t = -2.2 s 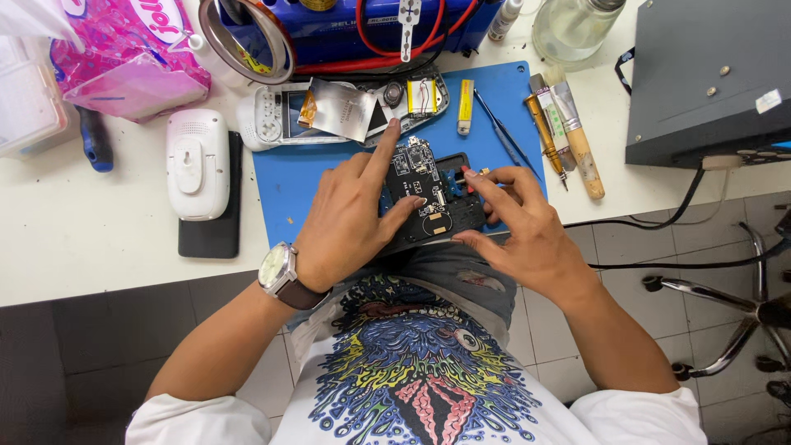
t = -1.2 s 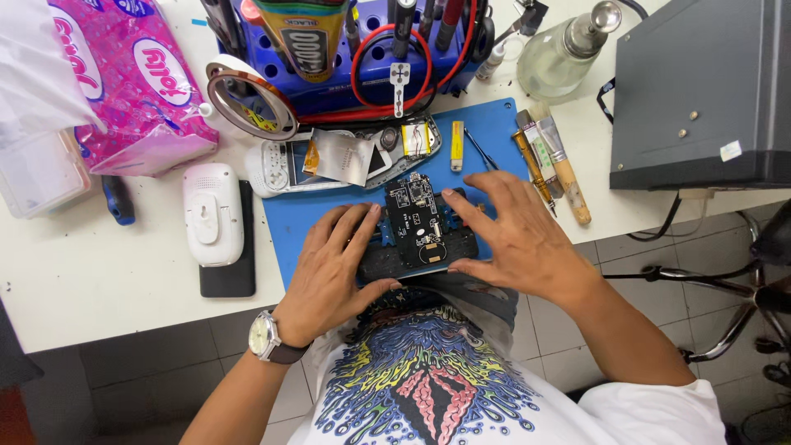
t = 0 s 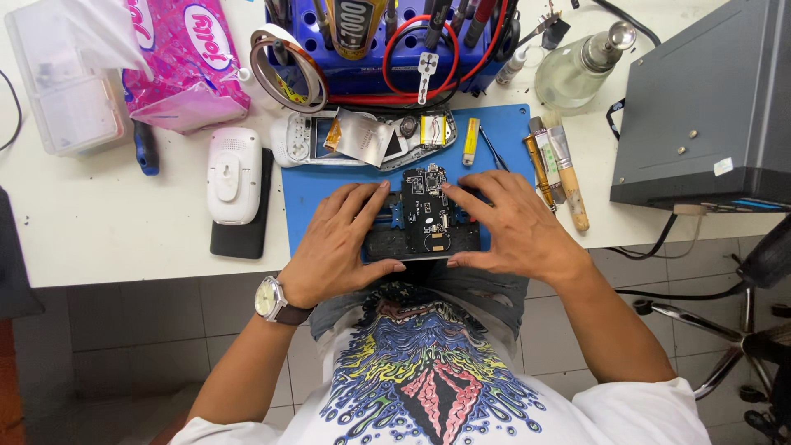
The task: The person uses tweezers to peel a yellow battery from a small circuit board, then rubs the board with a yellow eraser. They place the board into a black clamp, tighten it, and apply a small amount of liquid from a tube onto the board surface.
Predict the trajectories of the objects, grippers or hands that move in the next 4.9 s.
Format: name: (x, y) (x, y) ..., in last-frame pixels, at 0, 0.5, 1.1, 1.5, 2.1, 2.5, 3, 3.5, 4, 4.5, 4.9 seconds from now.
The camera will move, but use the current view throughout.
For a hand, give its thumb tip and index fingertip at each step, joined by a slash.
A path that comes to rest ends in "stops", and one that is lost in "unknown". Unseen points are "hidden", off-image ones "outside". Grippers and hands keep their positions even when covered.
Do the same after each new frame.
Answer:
small dropper bottle with white tip: (512, 67) (512, 67) (512, 67) (512, 67) (512, 67) (512, 67) (512, 67) (512, 67) (512, 67) (512, 67) (535, 100)
left hand: (404, 266)/(390, 181) (401, 264)/(390, 183) (401, 260)/(391, 184) (401, 259)/(392, 182) (400, 253)/(398, 187) (395, 265)/(398, 189) (389, 265)/(396, 184) (389, 266)/(393, 184) (408, 245)/(396, 171) (475, 213)/(473, 153) (479, 203)/(476, 146)
right hand: (448, 259)/(442, 186) (446, 263)/(443, 187) (448, 262)/(447, 181) (448, 259)/(446, 181) (448, 258)/(446, 181) (452, 263)/(444, 185) (453, 256)/(443, 185) (451, 261)/(443, 184) (470, 189)/(479, 154) (525, 79)/(546, 29) (530, 96)/(536, 92)

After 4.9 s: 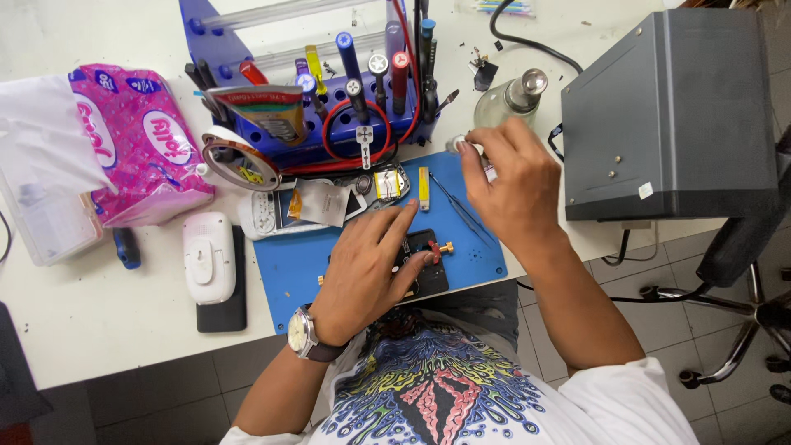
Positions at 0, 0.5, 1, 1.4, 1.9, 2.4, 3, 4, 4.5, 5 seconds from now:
small dropper bottle with white tip: (467, 148) (385, 266) (421, 238) (432, 225) (455, 218) (449, 218) (447, 222) stops
left hand: (431, 253)/(418, 201) (388, 269)/(377, 235) (376, 264)/(381, 263) (364, 251)/(369, 261) (369, 296)/(342, 254) (372, 316)/(340, 245) (370, 317)/(348, 251) stops
right hand: (461, 146)/(465, 142) (392, 261)/(386, 244) (424, 251)/(418, 222) (435, 230)/(424, 219) (454, 221)/(450, 205) (442, 227)/(442, 210) (441, 230)/(440, 211) (445, 236)/(444, 209) (441, 233)/(444, 213) (439, 232)/(441, 213)

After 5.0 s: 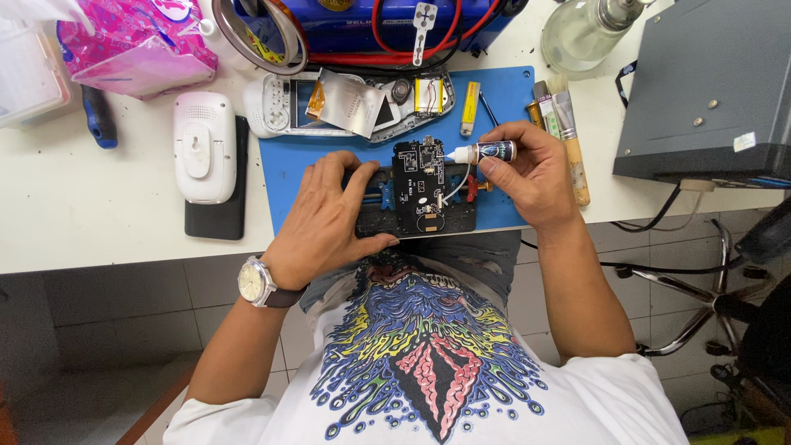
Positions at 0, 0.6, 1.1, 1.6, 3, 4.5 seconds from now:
small dropper bottle with white tip: (483, 152) (480, 145) (477, 143) (475, 143) (465, 145) (469, 149)
right hand: (481, 161)/(486, 141) (475, 148)/(482, 133) (472, 146)/(480, 135) (470, 147)/(478, 135) (456, 150)/(465, 137) (454, 154)/(467, 140)

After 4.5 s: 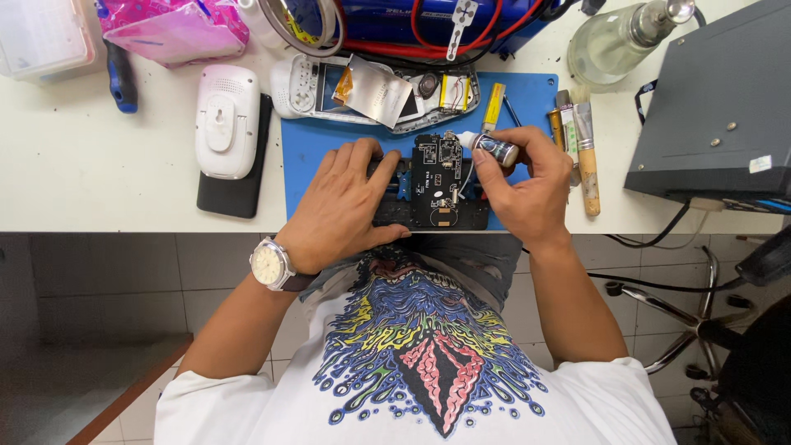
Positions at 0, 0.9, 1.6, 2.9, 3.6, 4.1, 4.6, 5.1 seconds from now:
small dropper bottle with white tip: (491, 148) (479, 151) (469, 156) (483, 152) (489, 152) (490, 149) stops
right hand: (476, 152)/(490, 139) (466, 150)/(479, 140) (456, 156)/(468, 150) (473, 152)/(483, 144) (478, 151)/(488, 143) stops

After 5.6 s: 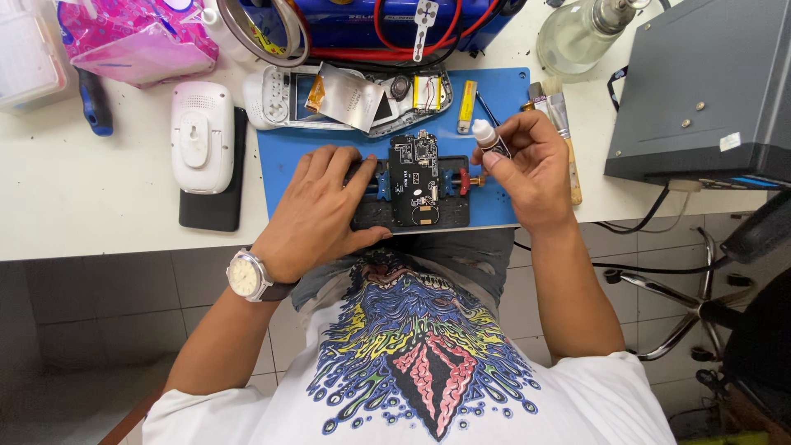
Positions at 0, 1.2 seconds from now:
small dropper bottle with white tip: (491, 141) (512, 84)
left hand: (379, 234)/(372, 163) (385, 231)/(396, 162)
right hand: (485, 152)/(497, 135) (494, 99)/(514, 83)

